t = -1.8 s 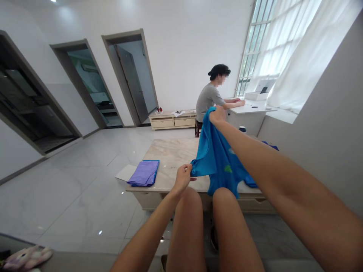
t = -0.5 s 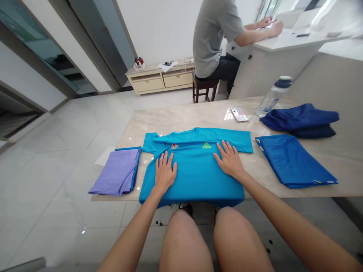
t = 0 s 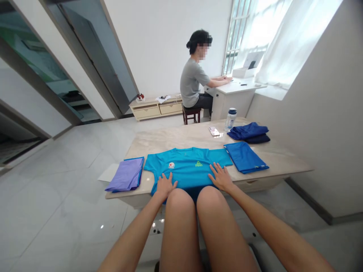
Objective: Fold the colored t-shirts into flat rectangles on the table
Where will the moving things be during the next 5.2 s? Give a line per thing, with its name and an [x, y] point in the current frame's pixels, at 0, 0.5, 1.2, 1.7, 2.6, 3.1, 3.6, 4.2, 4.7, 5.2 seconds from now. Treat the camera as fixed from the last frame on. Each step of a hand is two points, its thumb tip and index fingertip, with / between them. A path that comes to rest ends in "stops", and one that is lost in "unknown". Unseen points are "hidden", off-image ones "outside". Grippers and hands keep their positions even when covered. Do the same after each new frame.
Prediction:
turquoise t-shirt: [189, 170] [189, 175] [184, 162] [183, 162] [186, 169] [185, 169] [185, 168] stops
left hand: [176, 181]/[170, 175] [172, 174]/[171, 167] [167, 142]/[164, 139] [171, 173]/[169, 165] [169, 166]/[169, 160] [169, 168]/[169, 162] [168, 168]/[168, 163] [168, 169]/[169, 162] [171, 165]/[172, 158] [174, 171]/[174, 163]
right hand: [210, 174]/[210, 165] [202, 169]/[202, 161] [193, 138]/[195, 133] [204, 170]/[203, 161] [220, 144]/[228, 144] [223, 142]/[227, 142] [218, 142]/[221, 137] [197, 144]/[194, 142] [198, 151]/[199, 145] [194, 159]/[194, 152]

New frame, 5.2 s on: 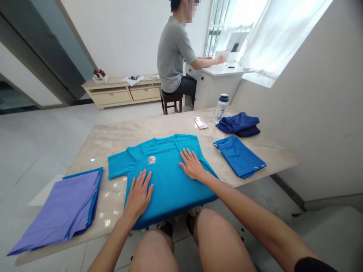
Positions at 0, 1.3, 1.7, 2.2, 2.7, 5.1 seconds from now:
turquoise t-shirt: [167, 178] hidden [171, 180] [175, 180] [174, 179] [169, 164]
right hand: [179, 164]/[179, 153] [206, 165]/[204, 157] [206, 165]/[202, 159] [207, 166]/[203, 161] [206, 165]/[202, 161] [179, 114]/[180, 114]

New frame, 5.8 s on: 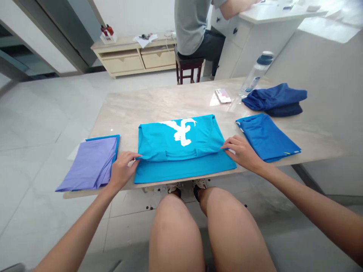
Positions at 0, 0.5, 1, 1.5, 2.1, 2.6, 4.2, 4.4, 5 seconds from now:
turquoise t-shirt: [183, 150] [181, 150] [181, 151] [183, 151] [183, 151] [183, 151] [183, 154] [174, 153] [161, 157]
left hand: [140, 158]/[142, 158] [151, 162]/[154, 163] [144, 169]/[149, 171] [165, 144]/[165, 136] [160, 135]/[153, 128] [171, 163]/[172, 151] [231, 159]/[223, 157] [209, 160]/[204, 158] [149, 165]/[154, 168]
right hand: [223, 150]/[219, 151] [216, 155]/[213, 158] [223, 164]/[216, 166] [200, 144]/[196, 136] [203, 131]/[206, 121] [201, 155]/[198, 143] [213, 125]/[215, 128] [203, 121]/[203, 125] [166, 120]/[170, 124]

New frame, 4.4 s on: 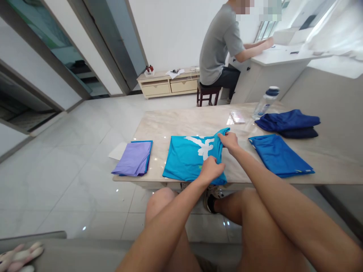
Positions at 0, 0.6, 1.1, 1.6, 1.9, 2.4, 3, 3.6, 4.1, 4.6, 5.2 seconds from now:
turquoise t-shirt: [194, 157] [184, 159] [184, 159] [185, 160] [183, 160] [181, 159] [181, 159] [175, 158] stops
left hand: [222, 164]/[219, 163] [175, 163]/[178, 166] [166, 165]/[168, 169] [167, 168]/[168, 170] [165, 168]/[167, 171] [164, 169]/[164, 174] [164, 170]/[162, 177] [162, 167]/[163, 167] [162, 168]/[160, 171] [162, 171]/[164, 175] [158, 173]/[158, 179]
right hand: [219, 135]/[219, 138] [190, 132]/[192, 135] [176, 135]/[177, 139] [176, 136]/[176, 137] [173, 135]/[173, 134] [172, 135]/[174, 135] [187, 135]/[194, 137] [174, 141]/[171, 138] [168, 139]/[168, 137] [167, 137]/[166, 137] [160, 138]/[159, 138]

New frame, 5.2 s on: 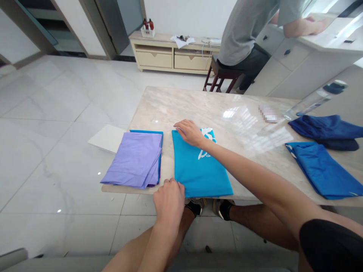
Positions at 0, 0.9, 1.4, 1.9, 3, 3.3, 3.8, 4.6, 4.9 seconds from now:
turquoise t-shirt: [200, 165] [200, 165] [198, 158] [196, 158] [192, 159] stops
left hand: [176, 183]/[173, 190] [195, 184]/[194, 177] [208, 195]/[207, 190] [208, 190]/[209, 189] [204, 181]/[208, 168] [198, 182]/[201, 167] [192, 171]/[189, 157] [184, 196]/[200, 183] [171, 195]/[190, 191]
right hand: [177, 129]/[173, 129] [209, 165]/[203, 157] [214, 194]/[214, 191] [217, 193]/[216, 193] [207, 183]/[201, 167] [204, 185]/[202, 166] [200, 163]/[200, 149] [228, 198]/[225, 185] [228, 195]/[218, 189]

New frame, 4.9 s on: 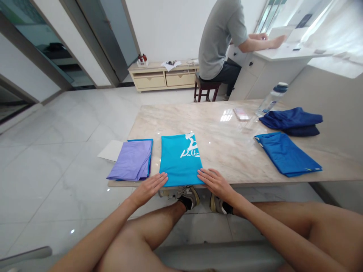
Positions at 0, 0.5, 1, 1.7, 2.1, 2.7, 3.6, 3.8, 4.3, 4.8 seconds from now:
turquoise t-shirt: [181, 160] [184, 164] [189, 159] [190, 158] [190, 162] [198, 172] [196, 167] stops
left hand: [159, 184]/[171, 179] [162, 186]/[168, 187] [174, 150]/[172, 152] [177, 148]/[170, 145] [178, 166]/[178, 161] [187, 168]/[184, 167] [185, 161]/[183, 155] [196, 170]/[197, 159] [176, 159]/[173, 152] [179, 183]/[188, 172]
right hand: [205, 182]/[195, 177] [209, 185]/[203, 184] [210, 148]/[209, 153] [204, 146]/[207, 144] [210, 166]/[207, 161] [220, 169]/[214, 171] [209, 156]/[213, 151] [197, 170]/[194, 157] [208, 160]/[208, 150] [211, 183]/[203, 170]

